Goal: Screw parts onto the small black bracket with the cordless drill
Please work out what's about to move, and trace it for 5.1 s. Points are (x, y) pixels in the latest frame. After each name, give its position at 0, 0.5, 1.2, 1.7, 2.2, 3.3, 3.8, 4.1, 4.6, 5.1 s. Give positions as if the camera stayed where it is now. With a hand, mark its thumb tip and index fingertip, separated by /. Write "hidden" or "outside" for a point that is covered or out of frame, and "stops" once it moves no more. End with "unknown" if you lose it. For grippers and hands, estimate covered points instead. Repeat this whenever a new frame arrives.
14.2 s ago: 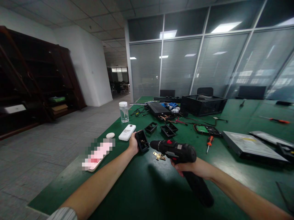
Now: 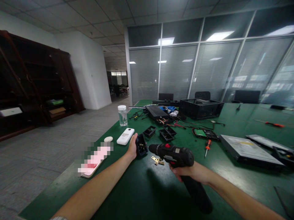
left hand: (137, 135)/(142, 137) (142, 139)/(141, 136) (142, 143)/(140, 138) (142, 144)/(140, 137) (142, 144)/(139, 137) (135, 135)/(142, 136) (137, 136)/(143, 137) unknown

